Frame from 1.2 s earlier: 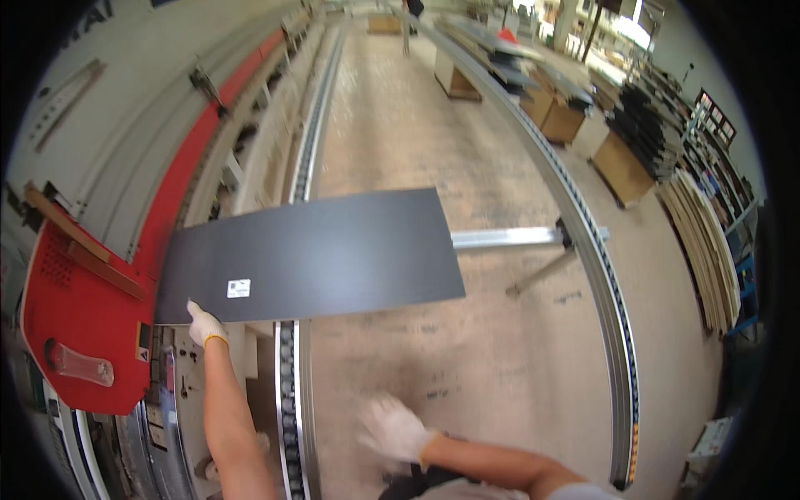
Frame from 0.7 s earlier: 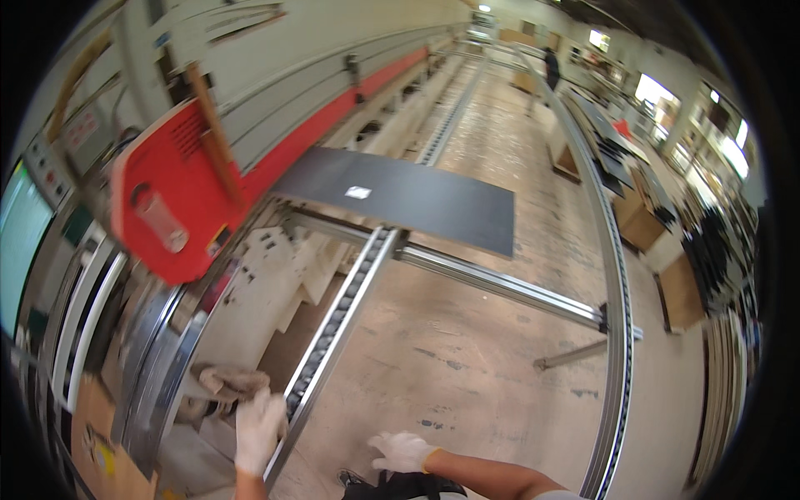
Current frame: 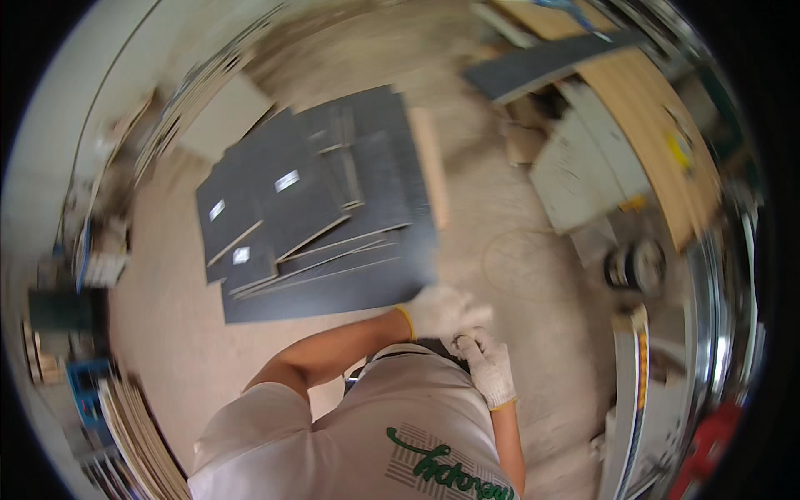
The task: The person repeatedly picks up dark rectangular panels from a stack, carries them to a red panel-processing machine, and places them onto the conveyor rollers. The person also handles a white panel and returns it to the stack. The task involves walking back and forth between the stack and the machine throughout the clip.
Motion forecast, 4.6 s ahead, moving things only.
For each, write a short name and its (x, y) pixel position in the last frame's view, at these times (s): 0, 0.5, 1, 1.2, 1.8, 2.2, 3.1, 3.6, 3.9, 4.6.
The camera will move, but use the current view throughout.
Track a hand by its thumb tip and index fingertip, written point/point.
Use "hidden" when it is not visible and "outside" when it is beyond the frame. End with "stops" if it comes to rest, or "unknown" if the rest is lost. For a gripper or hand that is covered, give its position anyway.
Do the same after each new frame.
dark grey rectangular panel: (292, 185) (258, 192) (261, 182) (272, 177) (641, 271) (699, 320) (708, 366) (701, 423) (695, 435) (678, 468)
left hand: (475, 313)/(460, 313) (289, 251)/(289, 271) (329, 254)/(333, 266) (342, 244)/(341, 258) (441, 144)/(448, 147) (627, 209)/(614, 216) (669, 292)/(658, 299) (677, 363)/(665, 368) (673, 389)/(660, 389) (637, 351)/(622, 357)
right hand: (465, 348)/(458, 344) (399, 286)/(407, 283) (349, 238)/(350, 242) (356, 227)/(359, 217) (625, 370)/(622, 347) (674, 387)/(668, 379) (682, 344)/(660, 359) (679, 404)/(665, 411) (676, 429)/(662, 438) (669, 443)/(658, 437)

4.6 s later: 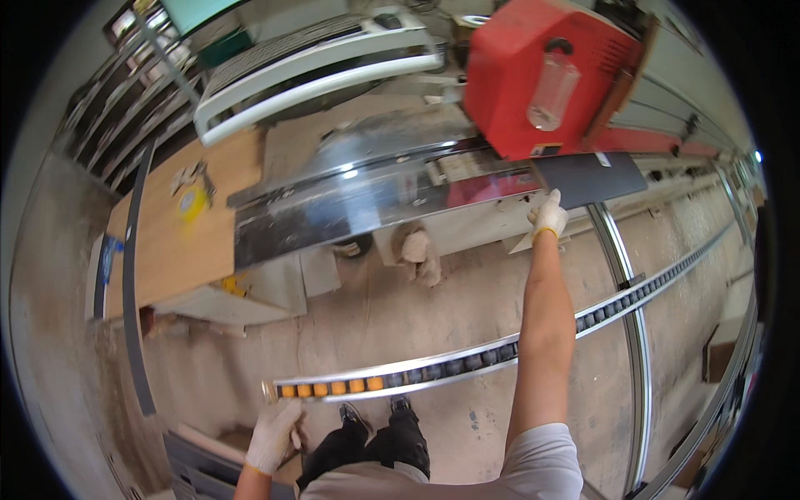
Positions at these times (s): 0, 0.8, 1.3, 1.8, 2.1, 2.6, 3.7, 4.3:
dark grey squarish panel: outside outside outside outside outside (214, 443) (440, 193) (545, 178)
left hand: (296, 402)/(304, 418) outside outside outside outside (217, 461)/(236, 458) (422, 246)/(408, 280) (484, 247)/(471, 277)
right hand: (552, 188)/(541, 205) (242, 367)/(249, 352) (203, 459)/(201, 447) outside outside (318, 424)/(307, 406) (451, 245)/(461, 248) (546, 217)/(545, 219)

